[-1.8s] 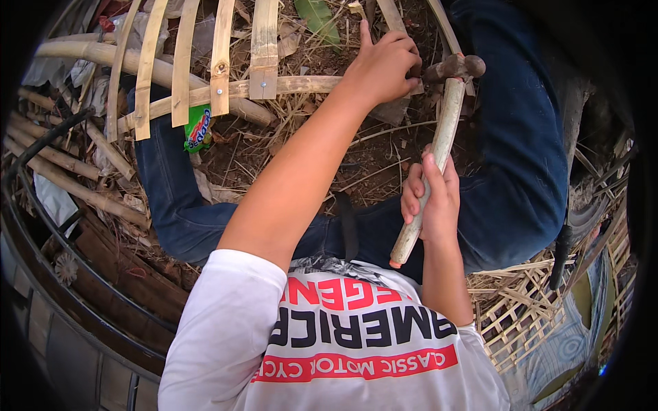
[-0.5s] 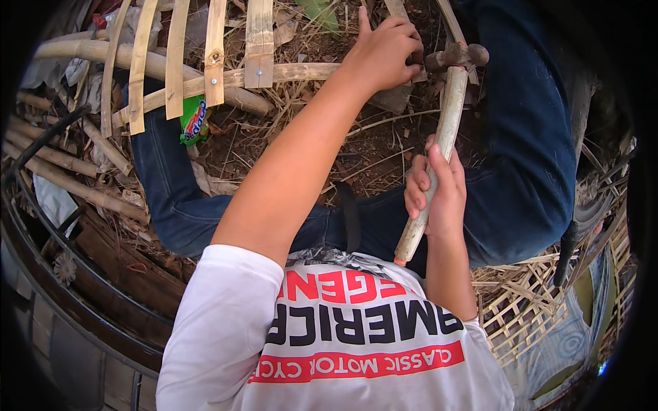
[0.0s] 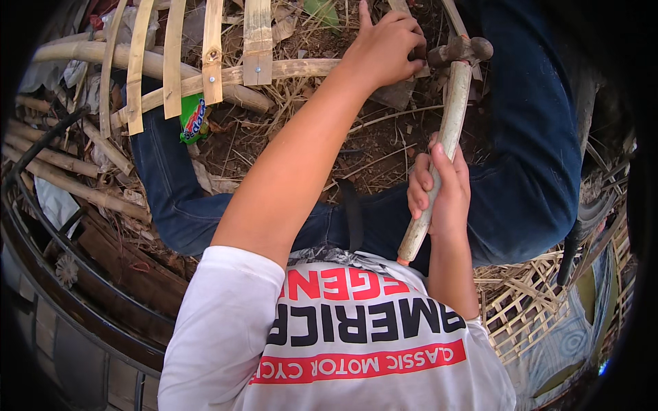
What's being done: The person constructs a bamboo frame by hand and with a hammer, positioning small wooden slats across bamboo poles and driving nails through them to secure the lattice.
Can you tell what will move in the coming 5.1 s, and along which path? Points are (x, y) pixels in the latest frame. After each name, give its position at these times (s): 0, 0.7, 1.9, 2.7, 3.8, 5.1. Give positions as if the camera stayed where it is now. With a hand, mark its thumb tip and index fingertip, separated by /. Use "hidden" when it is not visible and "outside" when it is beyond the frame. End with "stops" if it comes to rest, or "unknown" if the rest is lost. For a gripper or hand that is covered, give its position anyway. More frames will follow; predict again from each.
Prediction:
ball-peen hammer with pale wooden handle: (450, 138) (455, 132) (455, 134) (450, 133) (465, 136) (476, 144)
right hand: (438, 138)/(428, 141) (455, 129)/(434, 143) (450, 140)/(434, 152) (454, 133)/(434, 145) (463, 139)/(441, 150) (462, 133)/(475, 111)

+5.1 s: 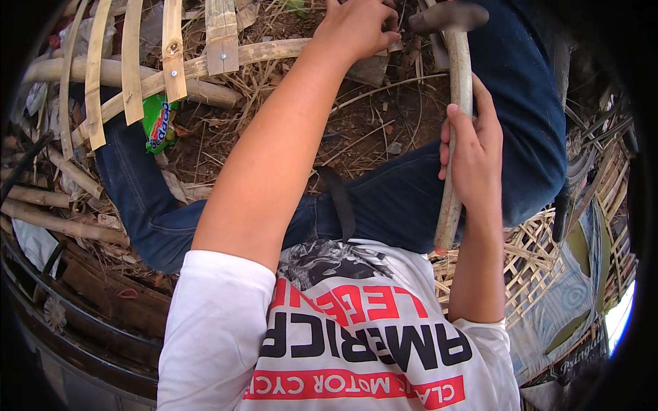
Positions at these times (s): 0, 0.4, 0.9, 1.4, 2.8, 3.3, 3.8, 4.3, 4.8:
ball-peen hammer with pale wooden handle: (461, 111) (447, 106) (447, 102) (443, 111) (450, 111) (452, 108) (456, 108) (456, 109) (461, 114)
right hand: (447, 101)/(455, 79) (435, 98)/(459, 64) (436, 92)/(458, 63) (431, 114)/(451, 82) (440, 98)/(459, 73) (440, 96)/(458, 73) (447, 97)/(467, 77) (444, 95)/(461, 74) (447, 97)/(465, 78)

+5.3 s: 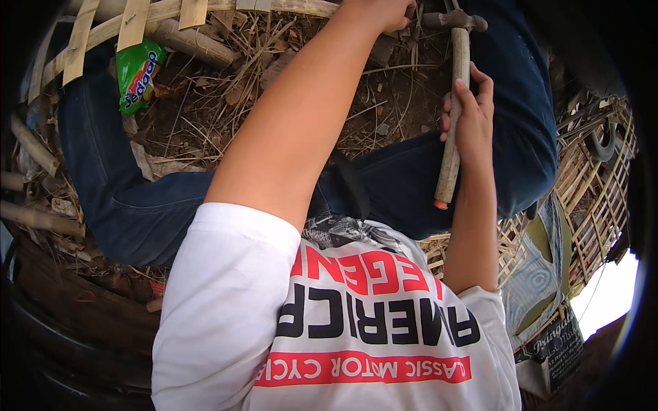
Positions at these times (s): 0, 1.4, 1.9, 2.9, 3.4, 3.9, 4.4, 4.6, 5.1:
ball-peen hammer with pale wooden handle: (459, 99) (450, 98) (462, 103) (449, 97) (453, 100) (457, 96) (459, 99) (441, 103) (452, 92)
left hand: (400, 22)/(401, 17) (395, 17)/(399, 12) (398, 21)/(401, 18) (398, 23)/(398, 15) (398, 22)/(398, 16) (401, 23)/(401, 13) (399, 26)/(398, 14) (390, 31)/outside (373, 46)/outside
right hand: (453, 81)/(461, 69) (449, 79)/(457, 68) (460, 84)/(468, 76) (450, 81)/(459, 70) (453, 85)/(461, 73) (453, 81)/(460, 71) (461, 81)/(463, 74) (444, 78)/(440, 76) (448, 78)/(456, 67)

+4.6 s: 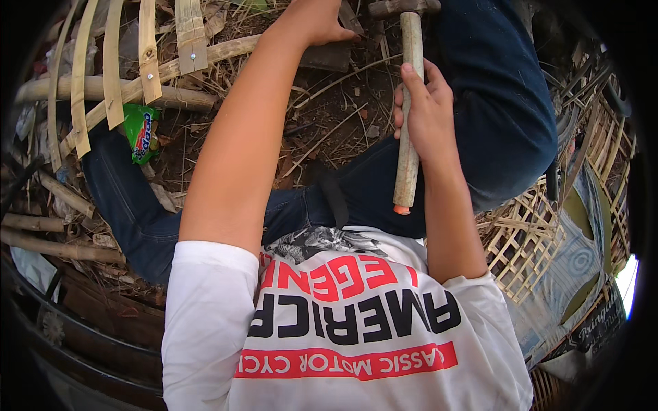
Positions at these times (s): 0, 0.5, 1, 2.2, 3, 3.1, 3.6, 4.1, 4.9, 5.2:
ball-peen hammer with pale wooden handle: (412, 90) (422, 75) (405, 78) (526, 74) (514, 79) (511, 79) (499, 80) (338, 167) (315, 119) (315, 119)
small metal nail: hidden hidden hidden hidden hidden hidden hidden hidden (290, 44) (314, 17)
left hand: (351, 30)/outside (342, 48)/outside (342, 55)/outside (368, 25)/(359, 18) (363, 25)/(356, 6) (361, 27)/(357, 9) (327, 28)/(322, 25) (101, 123)/(95, 130) (278, 45)/(286, 44) (305, 21)/(312, 21)
right hand: (403, 63)/(409, 62) (409, 63)/(421, 47) (398, 68)/(410, 47) (539, 115)/(516, 67) (531, 120)/(503, 66) (528, 121)/(500, 67) (484, 104)/(488, 49) (354, 183)/(323, 146) (290, 64)/(290, 47) (319, 20)/(311, 18)

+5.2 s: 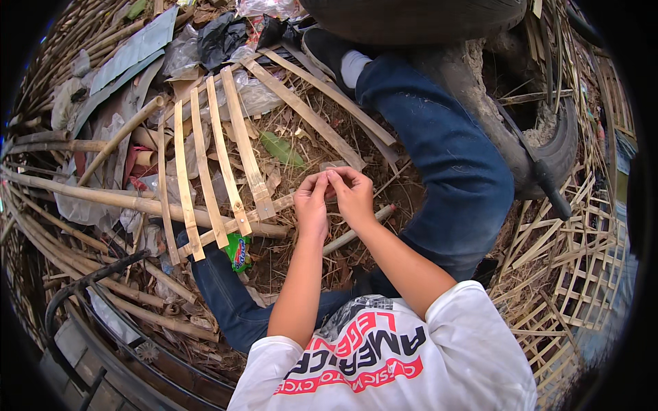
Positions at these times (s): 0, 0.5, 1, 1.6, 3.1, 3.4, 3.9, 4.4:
ball-peen hammer with pale wooden handle: (344, 238) (344, 238) (344, 238) (344, 238) (344, 238) (344, 238) (346, 244) (378, 272)
small metal nail: (327, 172) hidden hidden hidden (354, 159) stops
left hand: (323, 176)/(327, 174) (342, 207)/(329, 156) (337, 206)/(333, 162) (341, 207)/(330, 158) (354, 164)/(350, 161) (355, 164)/(350, 164) stops
right hand: (329, 174)/(326, 173) (360, 154)/(360, 154) (359, 156)/(360, 155) (357, 158)/(359, 157) (362, 167)/(356, 155) (365, 195)/(370, 180) (352, 242)/(352, 241) (379, 283)/(395, 281)

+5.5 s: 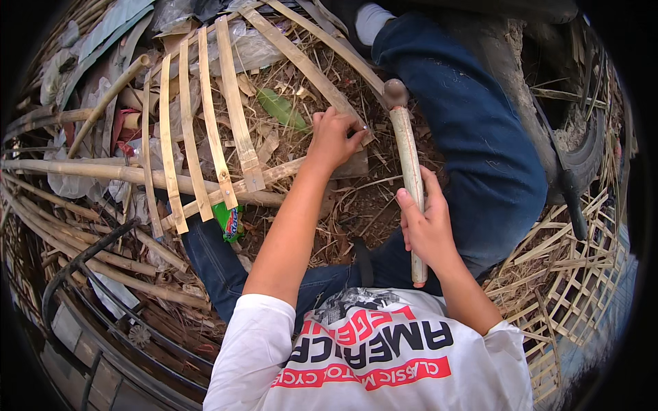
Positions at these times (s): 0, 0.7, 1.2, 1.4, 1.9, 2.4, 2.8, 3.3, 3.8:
ball-peen hammer with pale wooden handle: (411, 170) (392, 171) (390, 171) (385, 173) (385, 172) (385, 174) (381, 174) (378, 173) (372, 173)
right hand: (399, 191)/(407, 174) (395, 180)/(384, 181) (394, 181)/(383, 179) (393, 182)/(382, 182) (398, 180)/(385, 181) (399, 179)/(387, 184) stops

